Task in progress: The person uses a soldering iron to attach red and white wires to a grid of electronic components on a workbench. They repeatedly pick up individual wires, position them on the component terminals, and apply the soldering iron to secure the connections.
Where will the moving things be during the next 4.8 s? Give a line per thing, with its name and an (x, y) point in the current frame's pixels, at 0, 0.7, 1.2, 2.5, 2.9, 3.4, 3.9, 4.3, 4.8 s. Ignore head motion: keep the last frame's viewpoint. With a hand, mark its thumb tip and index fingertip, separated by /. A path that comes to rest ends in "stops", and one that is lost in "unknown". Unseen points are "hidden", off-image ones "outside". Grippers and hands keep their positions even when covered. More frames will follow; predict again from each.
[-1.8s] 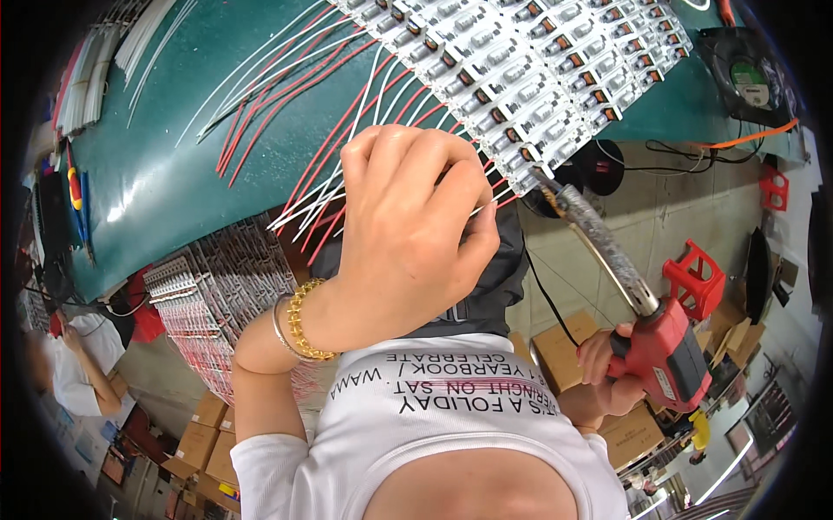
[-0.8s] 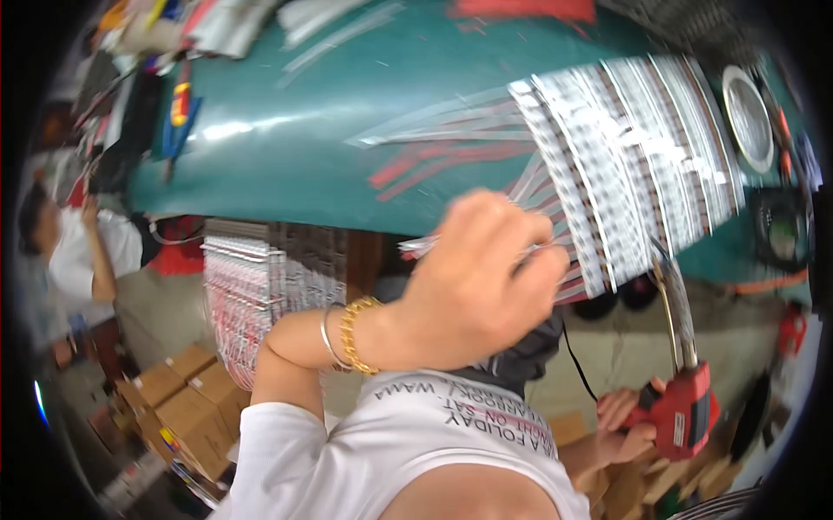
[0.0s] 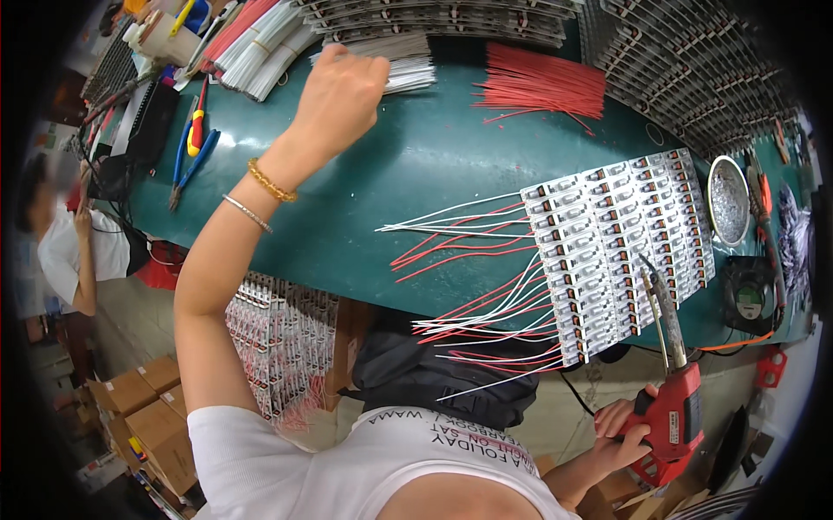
red soldering gun: (674, 400) (714, 380) (696, 296) (695, 313) (687, 311) (691, 324) (710, 321) stops
small bunch of white wires: hidden (494, 142) (525, 182) (524, 184) (531, 203) (532, 202) (530, 207) stops
left hand: (375, 82)/(375, 81) (484, 136)/(474, 132) (556, 180)/(539, 183) (553, 184)/(545, 179) (555, 198)/(545, 192) (553, 196)/(544, 192) (548, 204)/(547, 198) (542, 210)/(545, 201) (541, 207)/(549, 196)
right hand: (647, 431)/(655, 380) (679, 428)/(683, 372) (687, 343)/(669, 304) (681, 354)/(664, 316) (668, 355)/(661, 322) (671, 362)/(662, 328) (704, 359)/(678, 318) (706, 358)/(682, 314) (706, 359)/(684, 313)

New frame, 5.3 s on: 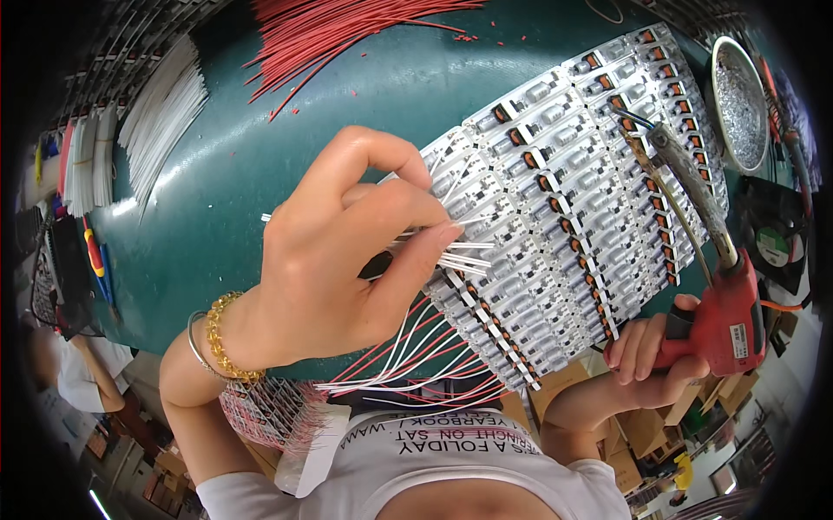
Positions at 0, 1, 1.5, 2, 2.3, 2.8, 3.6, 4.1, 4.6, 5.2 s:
red soldering gun: (729, 305) (720, 306) (721, 303) (720, 306) (721, 304) (724, 357) (663, 354) (667, 370) (679, 364) (681, 364)
small bunch of white wires: (397, 243) (425, 231) (419, 229) (416, 224) (417, 227) (283, 212) (285, 211) (283, 212) (278, 204) (273, 199)
left hand: (422, 226)/(428, 219) (445, 195)/(441, 195) (445, 192)/(442, 195) (440, 192)/(439, 191) (442, 193)/(438, 193) (451, 186)/(440, 189) (453, 189)/(450, 189) (452, 188)/(449, 189) (451, 212)/(454, 208) (436, 245)/(438, 236)
right hand: (708, 371)/(676, 284) (701, 377)/(671, 285) (700, 377)/(672, 283) (694, 379)/(668, 282) (695, 375)/(669, 281) (681, 426)/(677, 317) (615, 430)/(612, 346) (613, 448)/(615, 337) (637, 436)/(629, 338) (643, 443)/(646, 324)

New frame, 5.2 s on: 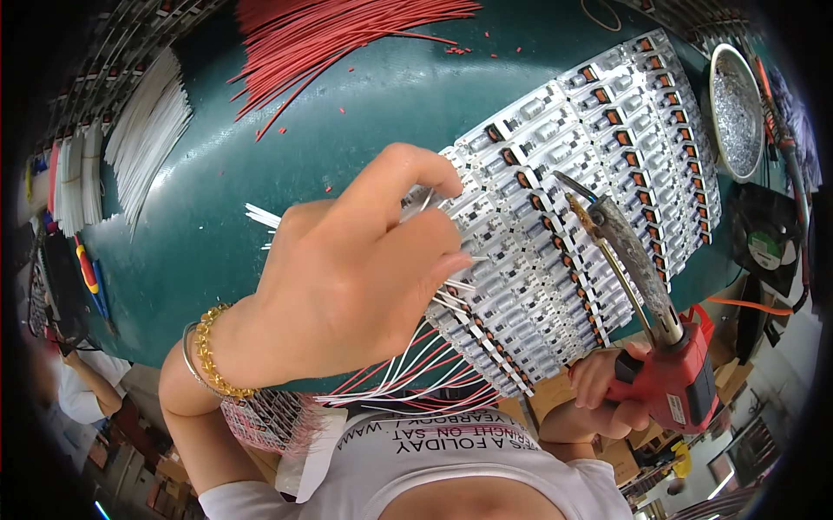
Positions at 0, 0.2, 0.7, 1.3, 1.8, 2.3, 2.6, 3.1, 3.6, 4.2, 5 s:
red soldering gun: (672, 369) (677, 368) (680, 366) (655, 382) (633, 384) (642, 378) (653, 387) (652, 392) (643, 389) stops
small bunch of white wires: (267, 220) (269, 218) (274, 234) (285, 239) (287, 236) (283, 235) (281, 259) (290, 246) (302, 253) (307, 251) (323, 277)
left hand: (433, 261)/(435, 254) (429, 271)/(426, 264) (446, 233)/(445, 227) (461, 219)/(454, 217) (459, 222)/(460, 220) (458, 217)/(458, 216) (465, 254)/(470, 251) (461, 254)/(462, 251) (477, 245)/(476, 245) (478, 236)/(475, 239) (488, 257)/(490, 264)
right hand: (635, 444)/(638, 330) (646, 440)/(646, 324) (643, 438)/(643, 326) (621, 457)/(610, 355) (600, 442)/(594, 356) (610, 444)/(603, 344) (618, 455)/(602, 365) (617, 458)/(617, 352) (606, 460)/(594, 377) (612, 450)/(608, 361) (597, 455)/(596, 373)

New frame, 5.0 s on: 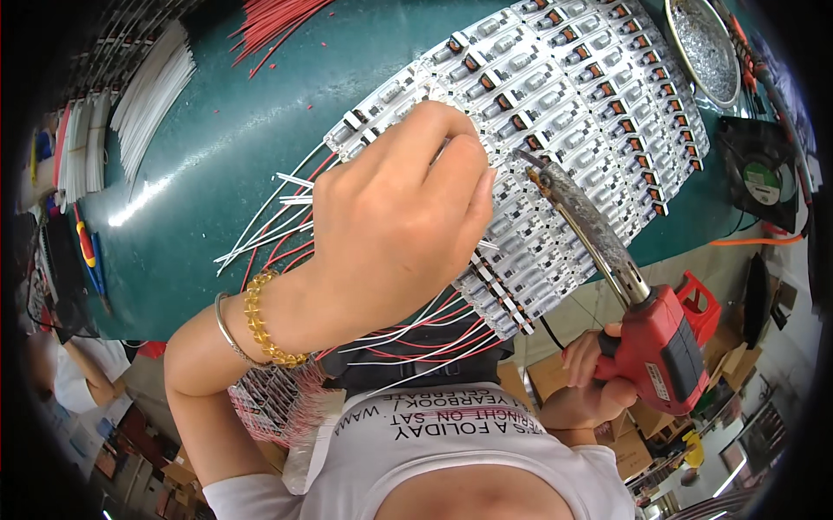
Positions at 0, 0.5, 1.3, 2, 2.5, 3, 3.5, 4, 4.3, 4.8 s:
red soldering gun: (651, 333) (658, 335) (664, 350) (647, 351) (659, 344) (662, 350) (664, 354) (638, 353) (644, 363) (652, 366)
small bunch of white wires: (299, 192) (302, 193) (306, 194) (309, 198) (311, 199) (464, 212) hidden hidden hidden hidden
left hand: (464, 172)/(464, 171) (466, 171)/(460, 177) (470, 188)/(476, 183) (477, 183)/(480, 179) (481, 181)/(472, 182) (448, 180)/(414, 187) (499, 196)/(502, 198) (489, 198)/(492, 201) (490, 198)/(493, 200) (506, 208)/(509, 211)
right hand: (613, 414)/(602, 323) (630, 412)/(617, 308) (636, 420)/(622, 315) (609, 433)/(598, 349) (630, 410)/(616, 316) (636, 419)/(621, 327) (633, 425)/(621, 325) (609, 420)/(596, 338) (602, 429)/(606, 334) (623, 428)/(620, 332)

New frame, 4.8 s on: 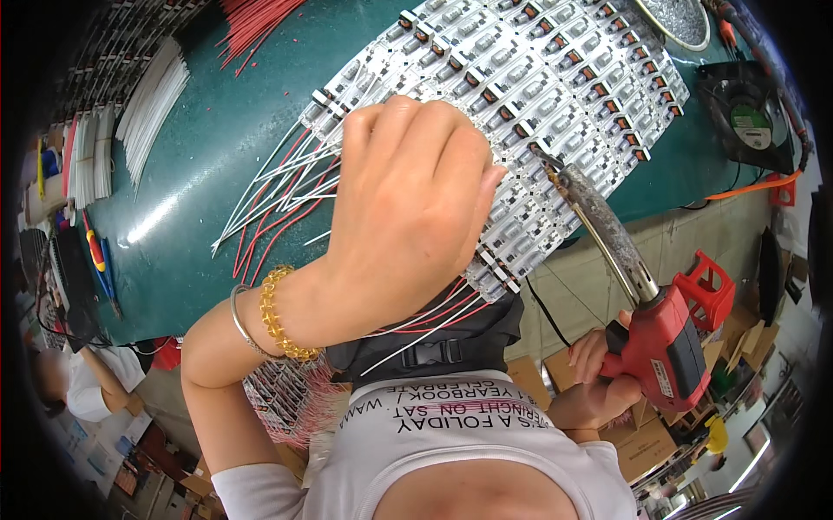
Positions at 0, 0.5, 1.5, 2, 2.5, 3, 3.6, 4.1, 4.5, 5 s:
red soldering gun: (659, 330) (638, 328) (657, 299) (665, 286) (663, 344) (640, 334) (660, 343) (642, 343) (646, 350) (638, 340)
small bunch of white wires: hidden hidden hidden (165, 88) (484, 201) (486, 206) (498, 175) (515, 208) (515, 209) (504, 214)
left hand: (473, 168)/(472, 166) (472, 173)/(472, 173) (193, 97)/(192, 93) (167, 110)/(163, 111) (492, 200)/(484, 202) (486, 195)/(484, 200) (489, 194)/(485, 197) (495, 212)/(492, 226) (503, 211)/(498, 225) (503, 212)/(492, 230)
right hand: (633, 400)/(621, 298) (612, 397)/(603, 315) unknown

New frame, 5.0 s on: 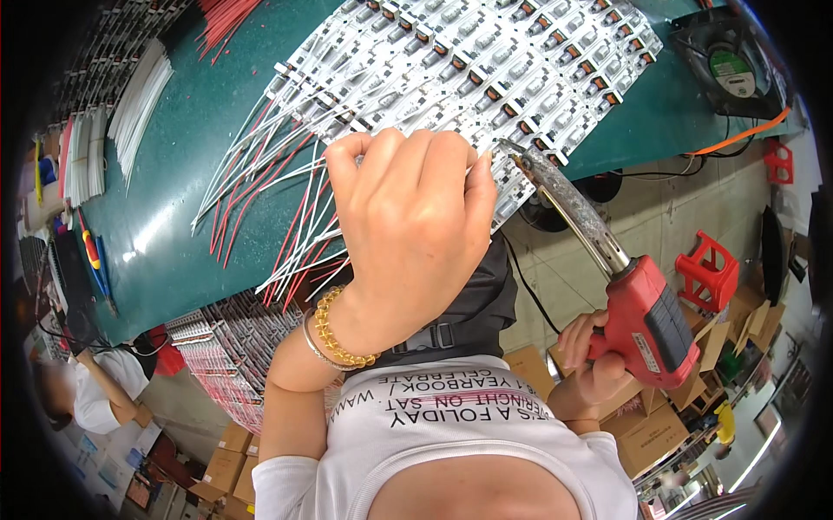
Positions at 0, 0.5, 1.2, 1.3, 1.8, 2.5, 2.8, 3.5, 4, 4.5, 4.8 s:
red soldering gun: (638, 302) (641, 311) (651, 310) (654, 309) (662, 327) (638, 330) (644, 330) (653, 336) (638, 334) (679, 317) (680, 279)
small bunch of white wires: (471, 165) (472, 167) (467, 167) (469, 167) (344, 259) (348, 260) (344, 262) (492, 196) (494, 193) (466, 163) (122, 127)
left hand: (471, 165)/(459, 181) (468, 163)/(459, 178) (471, 166)/(456, 180) (471, 166)/(457, 180) (485, 168)/(479, 176) (490, 168)/(482, 177) (488, 167)/(480, 176) (500, 180)/(496, 180) (498, 181)/(496, 182) (493, 186)/(493, 185) (135, 111)/(128, 115)
right hand: (613, 374)/(598, 295) (612, 384)/(599, 290) (619, 379)/(607, 279) (621, 376)/(608, 278) (631, 391)/(623, 297) (603, 390)/(600, 315) (622, 393)/(612, 300) (632, 399)/(621, 310) (610, 395)/(605, 313) (650, 381)/(633, 289) (664, 339)/(641, 260)

